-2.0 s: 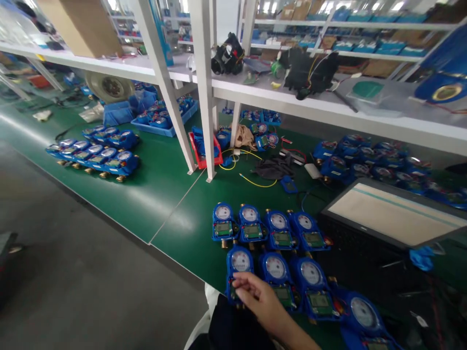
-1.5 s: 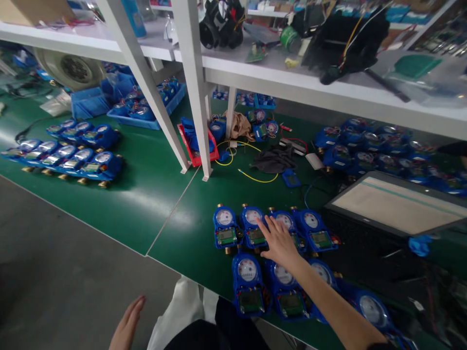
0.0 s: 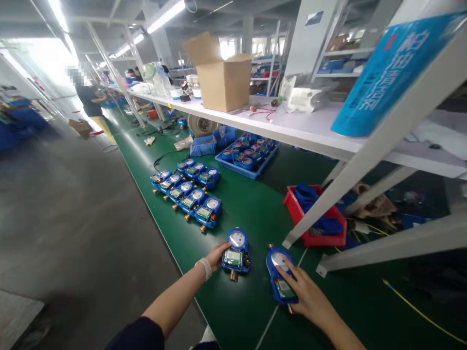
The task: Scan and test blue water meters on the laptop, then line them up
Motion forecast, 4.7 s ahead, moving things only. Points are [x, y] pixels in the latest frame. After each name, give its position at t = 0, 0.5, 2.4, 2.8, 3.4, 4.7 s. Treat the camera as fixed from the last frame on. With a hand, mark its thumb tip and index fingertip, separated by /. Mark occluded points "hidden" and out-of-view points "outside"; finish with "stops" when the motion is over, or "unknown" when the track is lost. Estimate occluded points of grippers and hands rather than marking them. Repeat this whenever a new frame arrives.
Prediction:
blue water meter: [235, 251] [224, 228] [221, 178] stops
blue water meter: [282, 274] [250, 235] [243, 189] stops
blue water meter: outside outside outside outside outside [284, 286]
left hand: [231, 242]/[233, 244] [217, 228]/[220, 228] unknown
right hand: [292, 296]/[274, 266] [250, 255]/[246, 228] [240, 218]/[255, 203] outside unknown

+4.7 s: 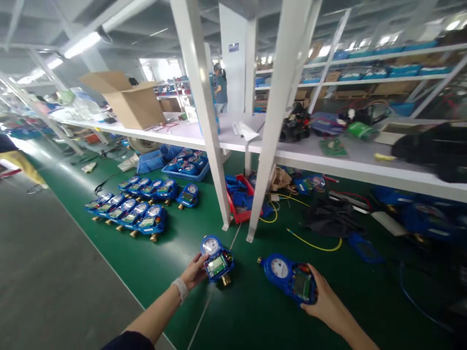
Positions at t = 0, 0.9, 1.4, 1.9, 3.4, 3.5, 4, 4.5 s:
blue water meter: [216, 259] [173, 230] [171, 217] stops
blue water meter: [290, 277] [190, 229] [184, 216] [198, 228] stops
left hand: [208, 254]/[209, 252] [168, 244]/[166, 241] [163, 233]/[165, 231] unknown
right hand: [305, 301]/[309, 265] [186, 245]/[206, 228] [180, 240]/[201, 217] outside outside outside outside outside

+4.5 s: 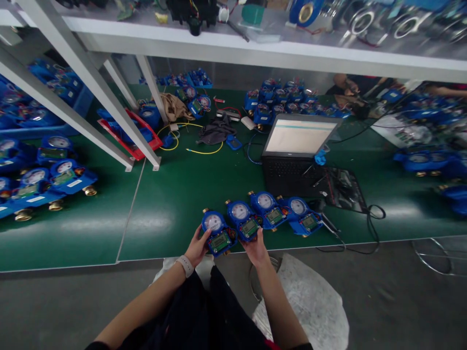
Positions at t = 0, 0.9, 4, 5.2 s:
blue water meter: [216, 232] [193, 224] outside outside
blue water meter: [244, 220] [241, 219] hidden outside
left hand: [211, 229]/[205, 224] [183, 220]/[190, 218] outside unknown

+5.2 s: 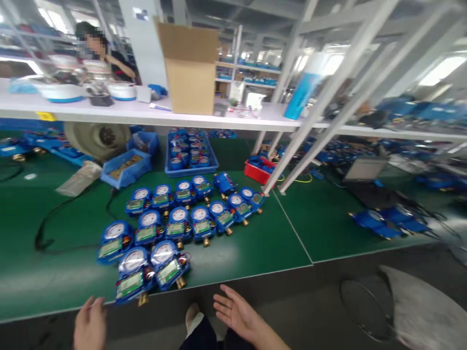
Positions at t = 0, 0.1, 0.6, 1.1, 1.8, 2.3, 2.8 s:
blue water meter: [376, 223] [376, 223] [376, 223] [376, 223] [375, 221] [375, 222] [364, 228]
blue water meter: [404, 218] [404, 218] [404, 218] [404, 218] [404, 217] [407, 217] [362, 197]
right hand: [226, 290]/[221, 287] [257, 290]/[252, 291] unknown

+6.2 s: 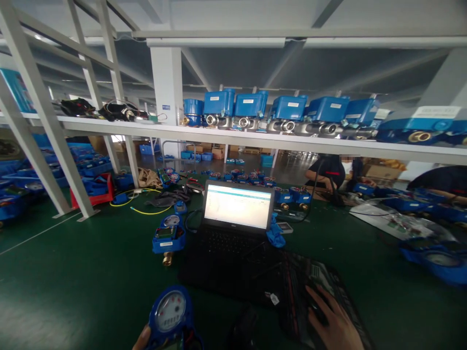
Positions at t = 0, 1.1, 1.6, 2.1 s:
black handheld barcode scanner: [244, 328] hidden hidden outside
black computer mouse: [319, 301] [325, 321] stops

